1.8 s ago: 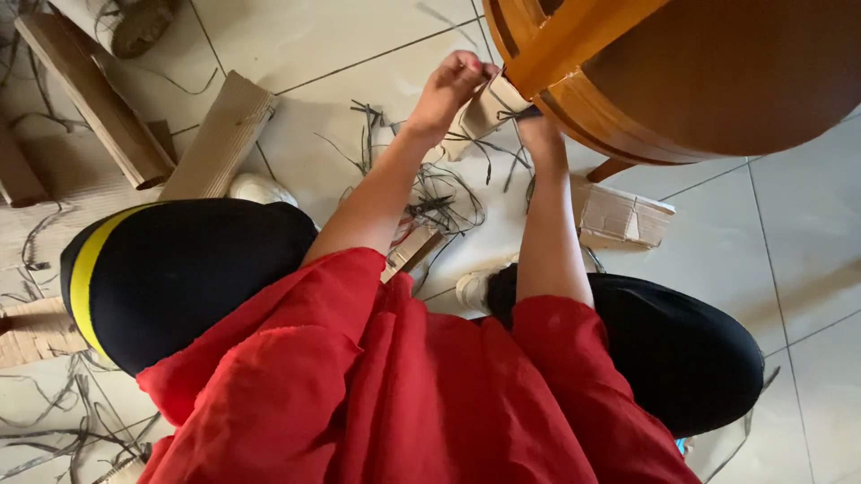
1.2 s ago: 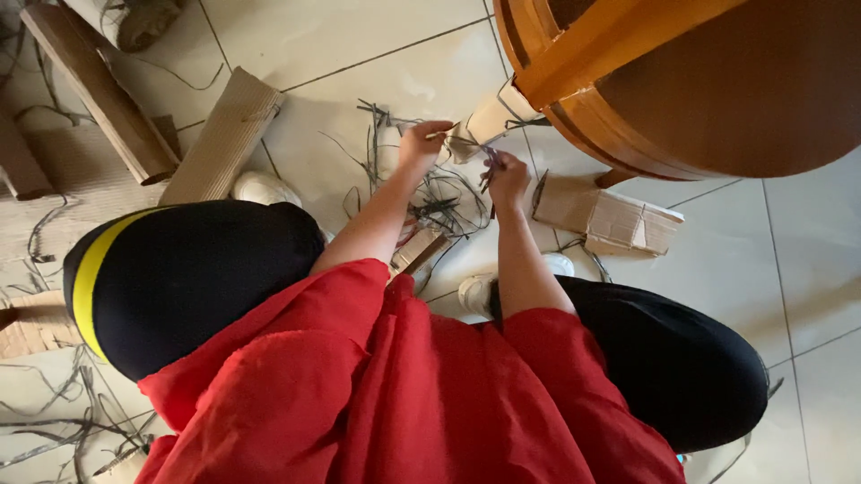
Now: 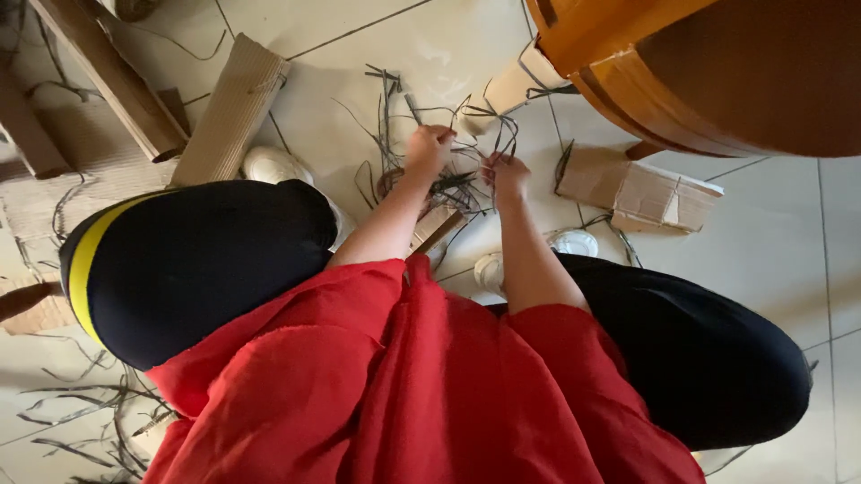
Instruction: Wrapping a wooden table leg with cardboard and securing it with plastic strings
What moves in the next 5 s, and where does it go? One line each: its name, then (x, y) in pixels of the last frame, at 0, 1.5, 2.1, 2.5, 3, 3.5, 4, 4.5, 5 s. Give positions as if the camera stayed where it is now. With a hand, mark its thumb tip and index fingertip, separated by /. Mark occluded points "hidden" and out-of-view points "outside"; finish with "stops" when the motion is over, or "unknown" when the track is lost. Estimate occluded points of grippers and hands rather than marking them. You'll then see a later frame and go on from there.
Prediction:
dark plastic string: (478, 134) (476, 152) (479, 154) (480, 152) (482, 154) (472, 160) (471, 167) (474, 157) (476, 160)
left hand: (451, 137)/(454, 140) (461, 162)/(458, 158) (458, 162)/(465, 152) (469, 155)/(466, 153) (461, 157)/(462, 155) (437, 155)/(442, 149) (436, 159)/(441, 152) (435, 145)/(445, 145) (451, 170)/(462, 168)
right hand: (495, 158)/(492, 157) (459, 173)/(467, 166) (479, 159)/(477, 152) (471, 163)/(473, 159) (481, 158)/(480, 169) (488, 165)/(485, 170) (478, 180)/(473, 193) (501, 149)/(496, 165) (506, 161)/(497, 179)

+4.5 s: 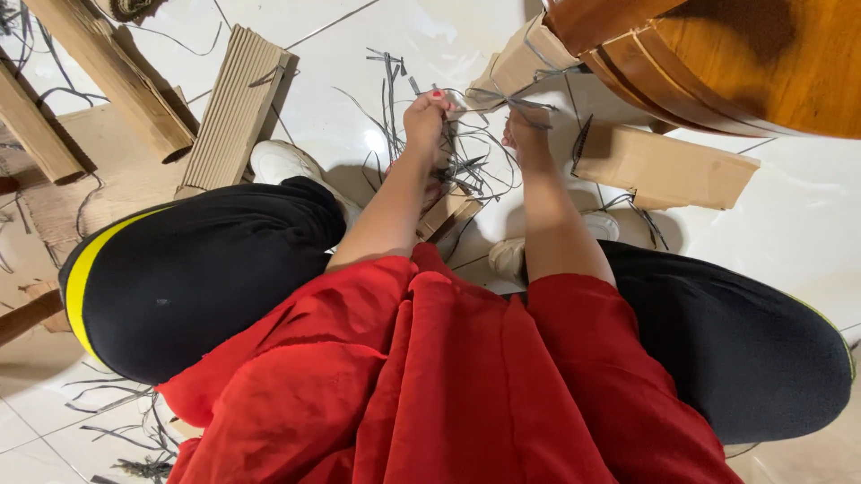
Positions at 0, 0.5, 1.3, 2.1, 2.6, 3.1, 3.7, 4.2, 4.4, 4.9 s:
left hand: (437, 99)/(448, 99) (457, 125)/(469, 121) (464, 105)/(473, 112) (466, 108)/(470, 104) (473, 118)/(472, 108) (465, 117)/(468, 106) (472, 106)/(467, 105) (466, 108)/(466, 112) (464, 107)/(463, 111) (464, 106)/(466, 104)
right hand: (512, 98)/(506, 117) (518, 112)/(508, 134) (491, 107)/(502, 124) (484, 126)/(481, 123) (465, 129)/(468, 125) (479, 109)/(505, 94) (474, 111)/(476, 110) (472, 102)/(477, 102) (475, 104)/(480, 105) (476, 109)/(484, 104)

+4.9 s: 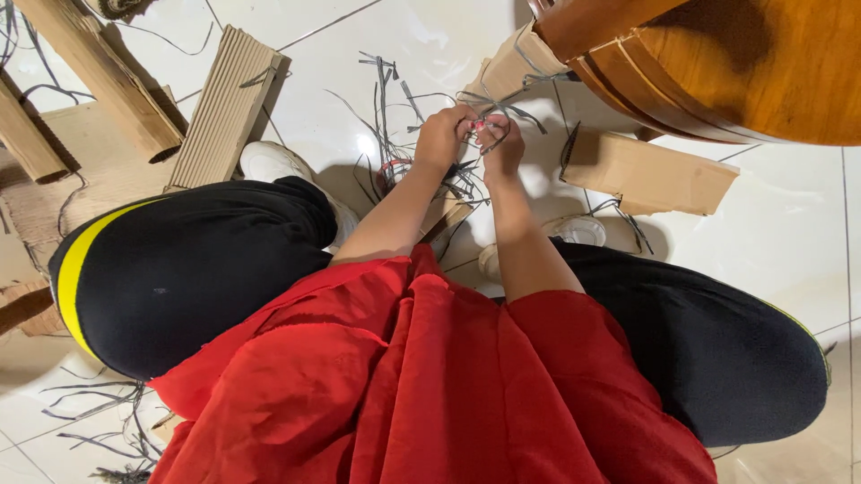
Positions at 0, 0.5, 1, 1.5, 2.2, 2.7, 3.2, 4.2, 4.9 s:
round wooden table: (709, 67) (709, 67) (709, 67) (709, 67) (783, 48) (756, 124) (645, 166) (553, 108) (556, 166)
bunch of plastic strings: (441, 175) (441, 175) (441, 175) (441, 175) (441, 175) (457, 168) (456, 215) (454, 242) (492, 280)
left hand: (471, 121)/(474, 120) (462, 114)/(461, 114) (464, 117)/(462, 121) (463, 113)/(461, 114) (493, 98)/(493, 95) (449, 140)/(441, 116) (444, 225)/(447, 185) (446, 214)/(451, 181) (439, 181)/(443, 171)
right hand: (481, 123)/(490, 120) (504, 124)/(503, 127) (515, 119)/(515, 122) (511, 122)/(512, 126) (760, 97)/(736, 89) (776, 137)/(752, 78) (664, 153)/(647, 98) (605, 126)/(661, 68) (576, 115)/(621, 84)

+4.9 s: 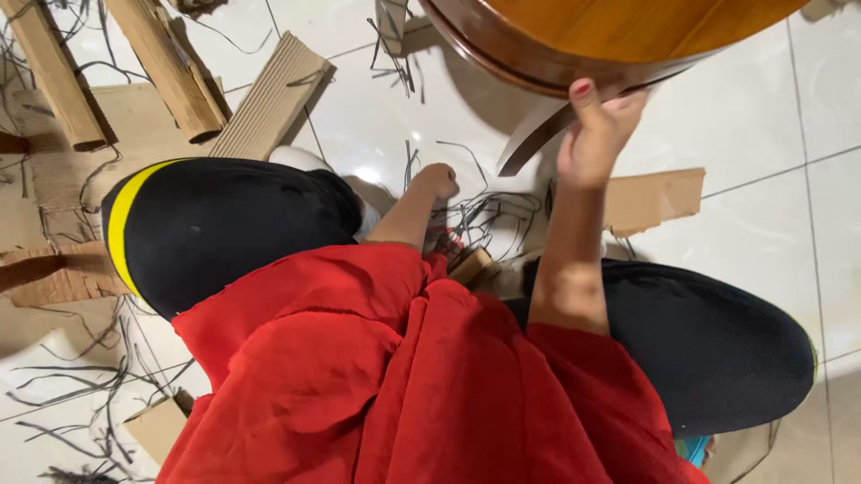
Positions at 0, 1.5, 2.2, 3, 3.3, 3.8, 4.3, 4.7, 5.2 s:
round wooden table: (605, 40) outside (667, 69) stops
corrugated cardboard sheet: (272, 100) (418, 105) (475, 95) (501, 105) (508, 113) (489, 110) (494, 104) (502, 106) (492, 129)
dark plastic string: (447, 191) (458, 148) (431, 139) (447, 152) (449, 154) (447, 155) (456, 135) (466, 138) (460, 131)
left hand: (449, 191)/(452, 185) (431, 61)/(423, 82) (459, 42)/(471, 56) (458, 91)/(463, 71) (460, 93)/(462, 71) (447, 91)/(461, 87) (446, 82)/(457, 80) (451, 85)/(462, 77) (481, 77)/(473, 68)
right hand: (588, 87)/(617, 78) (529, 63)/(570, 81) (512, 132)/(505, 90) (528, 107)/(537, 102) (502, 151)/(503, 149) (452, 174)/(450, 168) (599, 108)/(590, 105) (531, 115)/(556, 91) (492, 115)/(498, 108)

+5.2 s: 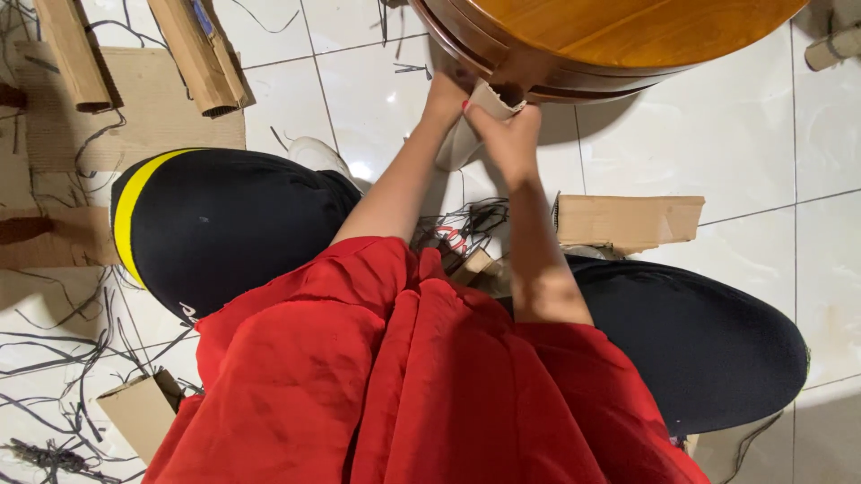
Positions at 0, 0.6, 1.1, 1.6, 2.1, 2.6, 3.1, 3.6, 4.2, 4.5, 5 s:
corrugated cardboard sheet: (474, 124) (497, 120) (481, 118) (470, 138) (475, 136) (478, 136) (482, 124) stops
dark plastic string: (447, 128) (462, 122) (459, 123) (447, 112) (439, 109) (462, 131) (479, 138) (478, 145) (479, 145) (483, 143) (482, 138)
left hand: (471, 76)/(463, 66) (515, 130)/(479, 81) (497, 118)/(465, 76) (449, 100)/(439, 101) (425, 93)/(425, 79) (461, 114)/(460, 128) (474, 137)/(464, 135) (486, 125)/(478, 132) (488, 132)/(483, 128) (491, 132)/(489, 129) (485, 141)/(483, 132)
right hand: (472, 108)/(480, 103) (520, 135)/(550, 110) (473, 140)/(496, 107) (454, 120)/(494, 102) (452, 122)/(499, 89) (482, 127)/(509, 118) (494, 133)/(492, 142) (487, 162)/(478, 172) (492, 141)/(498, 141) (515, 132)/(513, 128) (494, 121)/(500, 114)

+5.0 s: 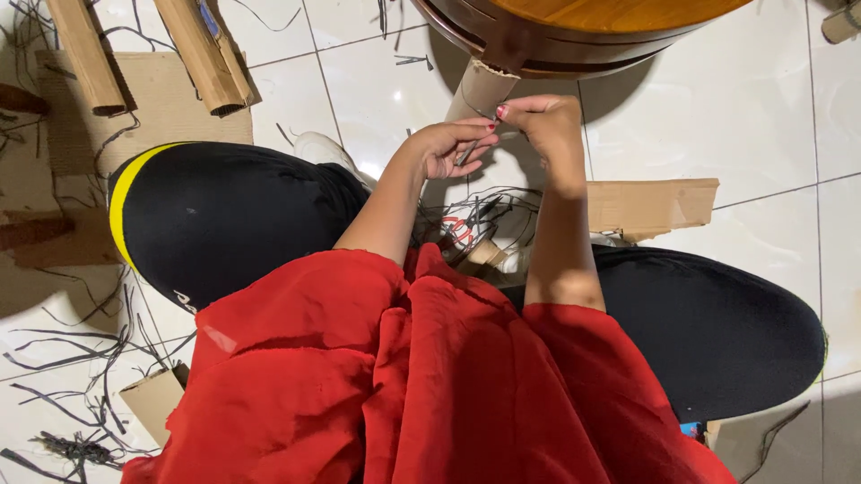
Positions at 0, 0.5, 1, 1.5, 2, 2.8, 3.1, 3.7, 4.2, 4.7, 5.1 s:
dark plastic string: (487, 128) (476, 129) (488, 131) (493, 132) (493, 134) (496, 134) (493, 125) (470, 125) (470, 125) (475, 125) (472, 118)
left hand: (490, 130)/(488, 122) (484, 123)/(478, 124) (487, 140)/(488, 141) (490, 138)/(489, 140) (494, 130)/(489, 136) (493, 140)/(487, 146) (469, 130)/(472, 135) (454, 107)/(463, 113) (434, 106)/(442, 89) (462, 111)/(455, 127) (456, 115)/(465, 115)
right hand: (497, 110)/(503, 102) (495, 123)/(496, 113) (501, 129)/(504, 118) (500, 120)/(506, 114) (514, 124)/(516, 122) (513, 111)/(516, 124) (532, 116)/(538, 118) (478, 142)/(485, 125) (487, 137)/(506, 131) (485, 140)/(491, 134) (486, 127)/(488, 134)

